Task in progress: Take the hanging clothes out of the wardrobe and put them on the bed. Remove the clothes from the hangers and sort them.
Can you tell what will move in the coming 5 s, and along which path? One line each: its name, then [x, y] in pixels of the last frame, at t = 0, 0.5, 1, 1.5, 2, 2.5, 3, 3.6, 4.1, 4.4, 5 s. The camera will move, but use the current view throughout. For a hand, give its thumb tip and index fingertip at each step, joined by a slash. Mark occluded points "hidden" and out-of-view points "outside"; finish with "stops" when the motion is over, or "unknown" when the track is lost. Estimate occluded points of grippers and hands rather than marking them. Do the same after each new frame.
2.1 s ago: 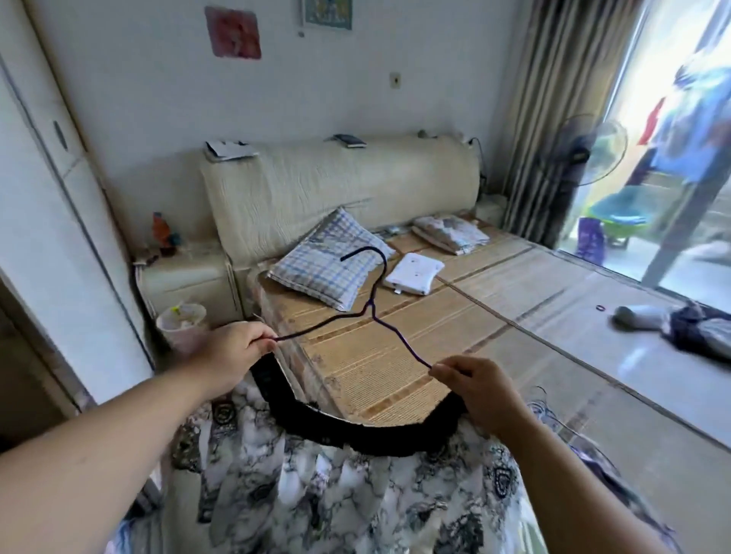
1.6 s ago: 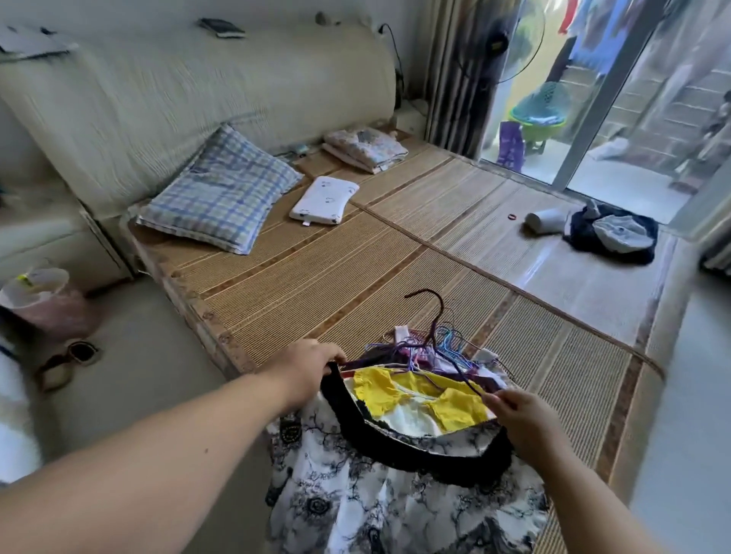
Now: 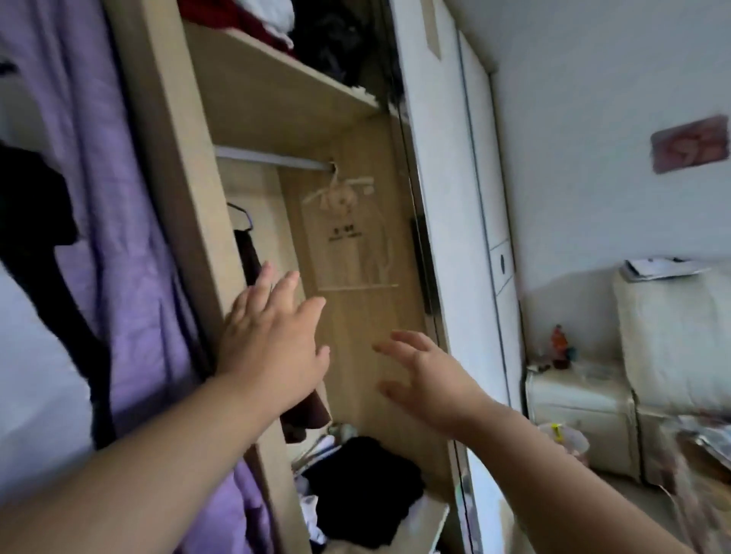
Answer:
dark maroon side-striped shorts on hanger: [291, 400] [291, 400] [226, 281] [244, 258] [405, 321] [618, 437] [711, 444] [681, 393] [715, 378] outside outside
left hand: [333, 342]/[326, 288] [230, 163]/[228, 102] [212, 132]/[182, 59] [200, 137]/[186, 72] [351, 259]/[349, 216] [526, 357]/[532, 365] [631, 352]/[634, 358] [643, 325]/[646, 330] [697, 328]/[698, 333] outside outside
right hand: [374, 385]/[367, 338] [254, 234]/[263, 208] [218, 217]/[219, 217] [255, 179]/[253, 191] [427, 242]/[430, 254] [688, 356]/[692, 365] outside outside outside outside outside

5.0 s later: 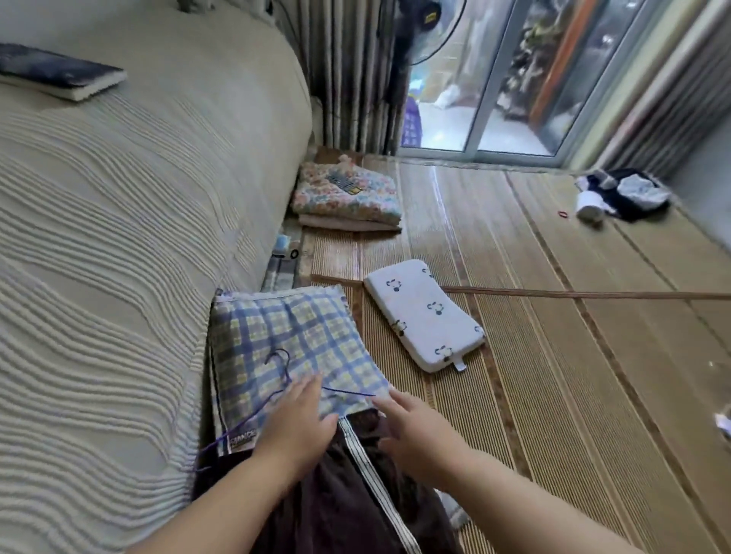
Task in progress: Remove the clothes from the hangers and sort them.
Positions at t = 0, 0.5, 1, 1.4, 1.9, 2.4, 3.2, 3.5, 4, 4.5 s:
left hand: [335, 404]/[317, 362] outside outside outside outside outside outside outside outside [434, 508]/[429, 507]
right hand: [379, 436]/[370, 388] outside outside outside outside outside outside outside outside [545, 454]/[534, 453]

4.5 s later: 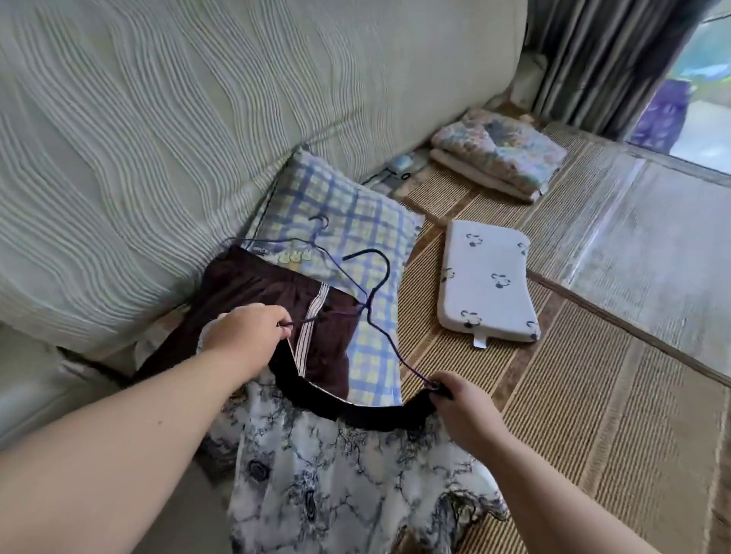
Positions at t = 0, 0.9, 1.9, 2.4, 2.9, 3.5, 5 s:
black-and-white patterned blouse on hanger: [337, 474] [296, 386] stops
pale green dress with yellow collar on hanger: outside outside outside outside hidden hidden [501, 511]
left hand: [288, 324]/[288, 324] [331, 370]/[332, 323] unknown
right hand: [432, 390]/[422, 381] [373, 351]/[378, 308] unknown

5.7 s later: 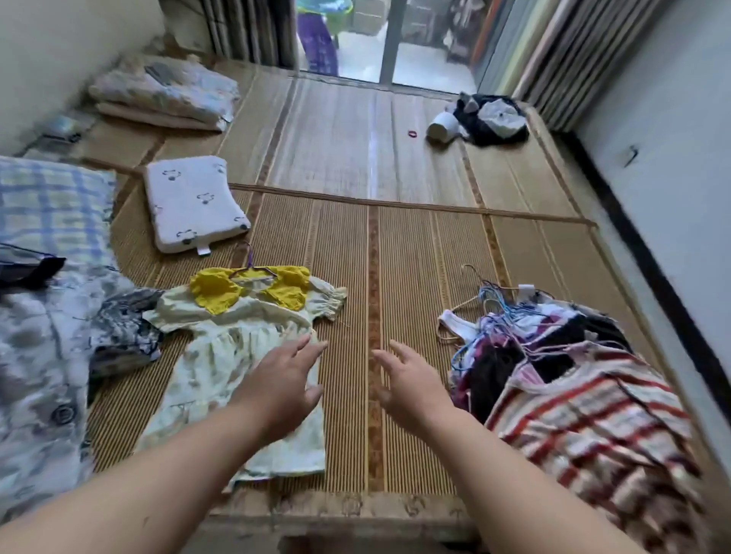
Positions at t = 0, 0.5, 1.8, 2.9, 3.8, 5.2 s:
red-and-white striped shirt on hanger: [600, 440] [600, 440] [566, 403] outside [71, 375] [43, 365]
left hand: [325, 380]/[326, 332] [546, 460]/[535, 411] [532, 389]/[531, 395] unknown
right hand: [371, 384]/[371, 345] [606, 445]/[603, 410] [646, 363]/[653, 379] outside [37, 243]/[36, 245] [512, 518]/[518, 457]

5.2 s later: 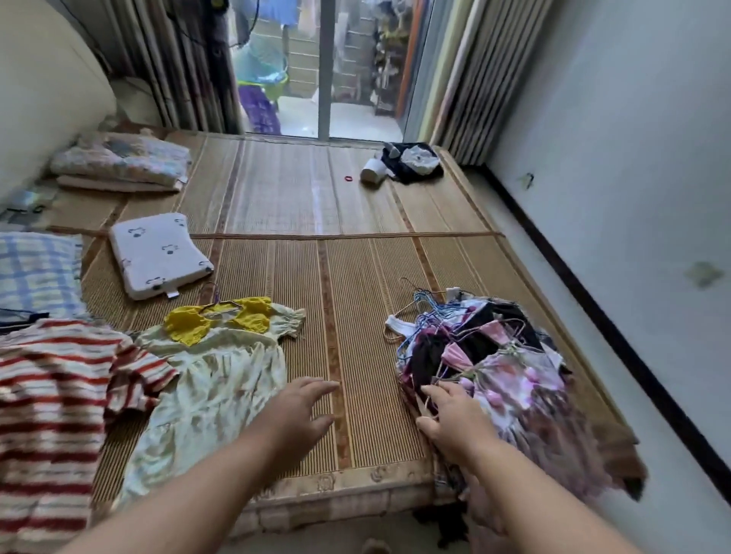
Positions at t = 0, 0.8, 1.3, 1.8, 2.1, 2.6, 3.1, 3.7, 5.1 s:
pink floral dress on hanger: [531, 417] [531, 417] [510, 391] [530, 407] [443, 458] [200, 445] [221, 367] [237, 357] [280, 347]
taupe tank top on pink hanger: hidden [506, 311] [506, 311] [506, 311] [506, 311] hidden hidden hidden [510, 364]
left hand: [337, 408]/[344, 374] [474, 360]/[466, 344] [457, 356]/[447, 342] [454, 367]/[462, 374] [324, 409]/[331, 428] [127, 321]/[123, 333] [180, 287]/[186, 290] [217, 310]/[211, 291] [460, 361]/[445, 344]
right hand: [416, 414]/[421, 382] [497, 335]/[489, 319] [491, 336]/[484, 334] [518, 332]/[519, 337] [424, 351]/[424, 360] [259, 311]/[248, 314] [267, 287]/[255, 287] [261, 300]/[260, 283] [505, 323]/[499, 320]

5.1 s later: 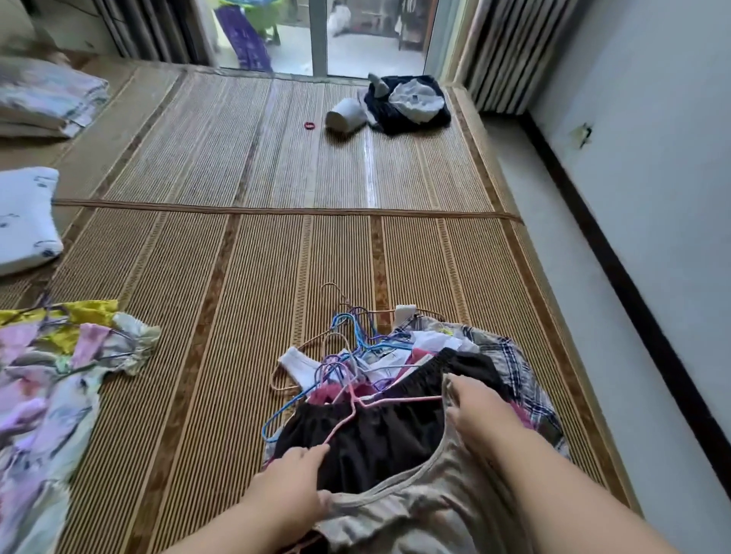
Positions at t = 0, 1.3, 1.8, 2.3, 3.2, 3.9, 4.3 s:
taupe tank top on pink hanger: [428, 514] outside outside outside [637, 227] [484, 230] [502, 229]

